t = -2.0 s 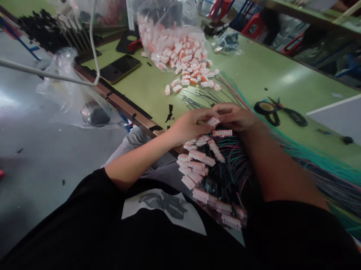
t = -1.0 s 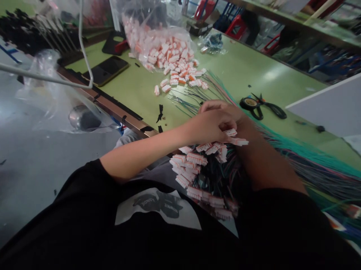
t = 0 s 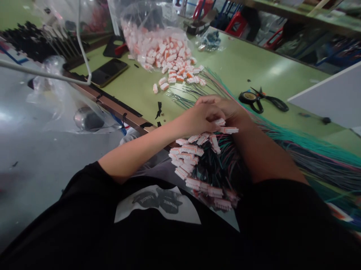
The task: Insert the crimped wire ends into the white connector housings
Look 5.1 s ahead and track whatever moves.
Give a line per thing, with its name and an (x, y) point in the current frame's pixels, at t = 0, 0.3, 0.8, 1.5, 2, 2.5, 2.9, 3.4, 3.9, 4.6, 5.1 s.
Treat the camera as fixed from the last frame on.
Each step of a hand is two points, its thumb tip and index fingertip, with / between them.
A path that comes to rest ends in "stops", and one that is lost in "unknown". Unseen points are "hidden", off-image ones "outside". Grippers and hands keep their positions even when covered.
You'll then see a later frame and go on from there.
white connector housing with wires: (220, 121) (202, 106) (205, 75) (202, 85) (205, 84) (204, 85) (204, 84) (205, 84) (207, 82) stops
thin crimped wire: hidden hidden hidden hidden hidden hidden (242, 94) (218, 81) stops
left hand: (218, 127)/(225, 123) (202, 112)/(207, 107) (202, 78)/(210, 73) (202, 85)/(212, 80) (203, 86)/(212, 81) (203, 87)/(211, 82) (204, 86)/(211, 81) (206, 85)/(214, 81) (205, 85)/(214, 78) (211, 85)/(217, 78) (209, 86)/(215, 78)

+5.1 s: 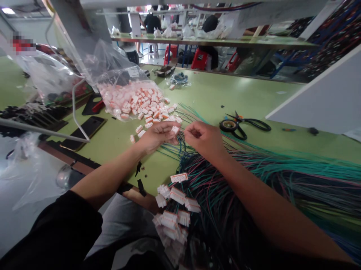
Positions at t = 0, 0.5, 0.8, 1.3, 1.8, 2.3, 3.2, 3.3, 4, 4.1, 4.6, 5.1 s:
white connector housing with wires: (175, 130) (177, 134) (170, 129) (169, 129) (170, 131) (172, 131) (173, 130) (174, 131) (174, 133) (175, 135) (174, 133) (163, 132)
thin pink crimped wire: hidden hidden hidden (222, 132) (180, 132) (187, 135) (183, 134) (182, 136) (180, 135) (180, 136) (179, 136) hidden
left hand: (176, 134)/(180, 126) (179, 137)/(182, 129) (172, 134)/(176, 125) (170, 134)/(175, 125) (170, 135)/(175, 128) (173, 137)/(176, 127) (174, 137)/(177, 127) (175, 137)/(177, 128) (175, 138)/(180, 130) (175, 139)/(180, 132) (174, 137)/(179, 130) (163, 136)/(166, 127)
right hand: (186, 133)/(186, 137) (183, 134)/(183, 138) (218, 124)/(215, 128) (227, 129)/(224, 130) (183, 132)/(178, 128) (187, 132)/(188, 134) (188, 133)/(187, 138) (186, 134)/(186, 139) (181, 136)/(181, 140) (181, 136)/(181, 140) (181, 136)/(180, 139) (168, 154)/(169, 153)

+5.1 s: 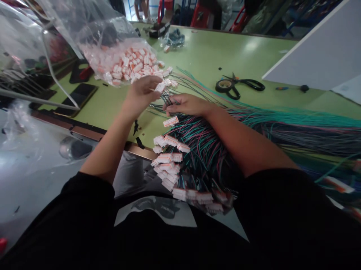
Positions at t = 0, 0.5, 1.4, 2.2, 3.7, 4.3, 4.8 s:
white connector housing with wires: (160, 88) (165, 80) (155, 104) (156, 104) (165, 96) (165, 89) (165, 92)
white connector housing with wires: hidden hidden hidden (156, 115) (165, 117) (156, 114) (155, 112)
left hand: (160, 92)/(162, 82) (182, 146)/(180, 147) (160, 113)/(164, 116) (156, 124)/(156, 110) (171, 124)/(165, 98) (159, 119)/(157, 101) (157, 117)/(156, 101)
right hand: (165, 110)/(166, 110) (166, 99)/(171, 103) (171, 126)/(168, 121) (175, 131)/(166, 124) (174, 110)/(171, 111) stops

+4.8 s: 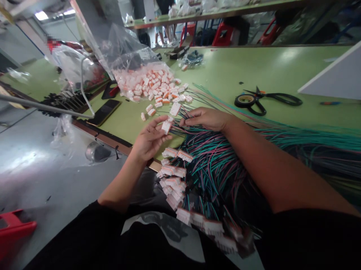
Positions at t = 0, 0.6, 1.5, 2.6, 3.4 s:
white connector housing with wires: (175, 109) (188, 107) (207, 97) (212, 97) (197, 96)
white connector housing with wires: (166, 126) (172, 126) (181, 125) (168, 126) (168, 126)
black tape roll: (244, 100) (244, 100) hidden hidden (221, 93)
left hand: (166, 131)/(166, 117) (189, 121)/(186, 125) (205, 115)/(207, 113) (200, 117)/(199, 115) (193, 115)/(191, 112)
right hand: (183, 124)/(179, 124) (186, 128)/(184, 129) (203, 97)/(199, 95) (209, 94)/(207, 94) (223, 100)/(219, 103)

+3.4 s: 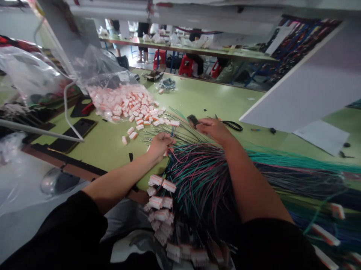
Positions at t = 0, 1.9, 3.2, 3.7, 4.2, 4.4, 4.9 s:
white connector housing with wires: (175, 123) (185, 122) (166, 121) (160, 121) (161, 120) (160, 121) (171, 129)
black tape roll: (193, 121) (169, 130) hidden (187, 126) (175, 136) (180, 132) (186, 123)
left hand: (172, 140)/(171, 137) (179, 138)/(178, 134) (171, 131)/(169, 138) (171, 136)/(170, 132) (175, 130)/(173, 132) (172, 134)/(171, 136) (176, 138)/(175, 139)
right hand: (195, 126)/(192, 127) (177, 129)/(173, 130) (174, 136)/(175, 141) (176, 124)/(178, 132) (171, 140)/(168, 136) (173, 140)/(171, 134) (176, 129)/(178, 121)

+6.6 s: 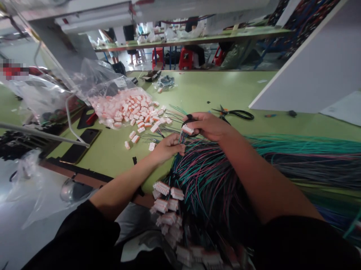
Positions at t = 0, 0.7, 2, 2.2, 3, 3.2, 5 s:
white connector housing with wires: (188, 130) (183, 127) (178, 126) (181, 125) (176, 124) (171, 125) (178, 122)
black tape roll: (190, 121) (189, 119) (186, 122) (188, 121) (191, 121) (188, 134) hidden
left hand: (188, 146)/(185, 143) (183, 142)/(186, 138) (184, 141)/(184, 144) (182, 142)/(183, 141) (178, 136)/(173, 137) (175, 136)/(171, 137) (178, 130)/(174, 139)
right hand: (186, 126)/(183, 122) (188, 130)/(181, 116) (180, 126)/(180, 120) (181, 124)/(182, 119) (187, 119)/(183, 117) (187, 132)/(176, 129) unknown

